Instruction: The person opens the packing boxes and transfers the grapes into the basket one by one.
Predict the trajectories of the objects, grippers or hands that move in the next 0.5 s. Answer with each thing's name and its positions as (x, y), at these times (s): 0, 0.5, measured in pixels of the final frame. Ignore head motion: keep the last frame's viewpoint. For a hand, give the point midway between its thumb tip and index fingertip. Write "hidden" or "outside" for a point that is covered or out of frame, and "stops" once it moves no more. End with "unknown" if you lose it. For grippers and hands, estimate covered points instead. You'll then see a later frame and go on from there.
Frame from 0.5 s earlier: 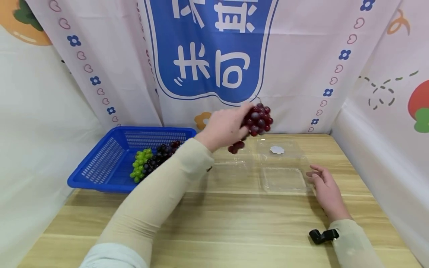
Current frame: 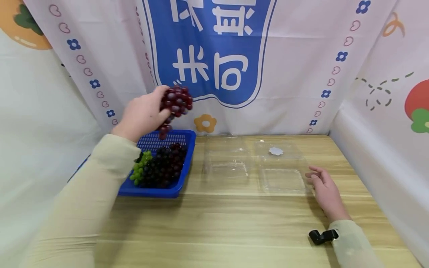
bunch of red grapes: (174, 105) (123, 128)
left hand: (164, 98) (115, 120)

